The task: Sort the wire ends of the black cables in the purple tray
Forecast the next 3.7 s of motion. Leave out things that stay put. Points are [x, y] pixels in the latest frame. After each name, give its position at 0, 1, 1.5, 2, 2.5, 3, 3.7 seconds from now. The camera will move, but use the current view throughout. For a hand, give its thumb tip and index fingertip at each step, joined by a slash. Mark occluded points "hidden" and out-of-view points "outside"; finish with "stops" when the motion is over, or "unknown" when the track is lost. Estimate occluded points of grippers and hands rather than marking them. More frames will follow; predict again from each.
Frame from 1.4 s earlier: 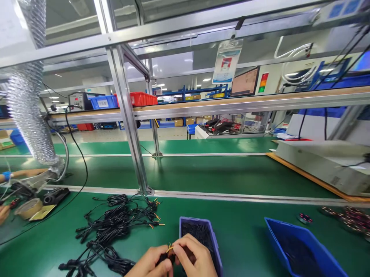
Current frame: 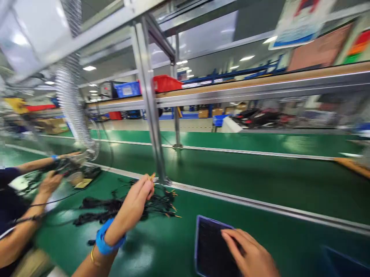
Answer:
bunch of black cables with orange and yellow wire ends: [148, 187] [196, 239] [197, 242] [198, 242] [198, 243] [199, 246] [198, 242]
left hand: [154, 179]/[154, 193] [210, 235]/[207, 247] [213, 240]/[209, 251] [213, 240]/[209, 251] [213, 243]/[207, 251] [213, 250]/[209, 256] [213, 245]/[206, 251]
right hand: [228, 234]/[223, 238] [217, 237]/[216, 249] [219, 236]/[218, 247] [218, 239]/[214, 244] [219, 236]/[215, 237] [216, 241]/[214, 253] [219, 236]/[216, 237]

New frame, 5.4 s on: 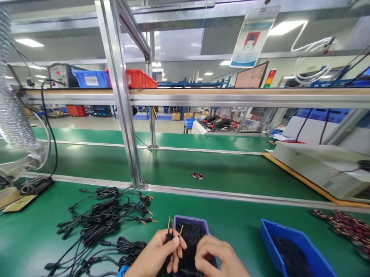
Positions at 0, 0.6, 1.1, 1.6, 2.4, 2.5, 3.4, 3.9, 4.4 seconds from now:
bunch of black cables with orange and yellow wire ends: [171, 239] [173, 243] [173, 244] [173, 245] [170, 243] [171, 243] [174, 246] stops

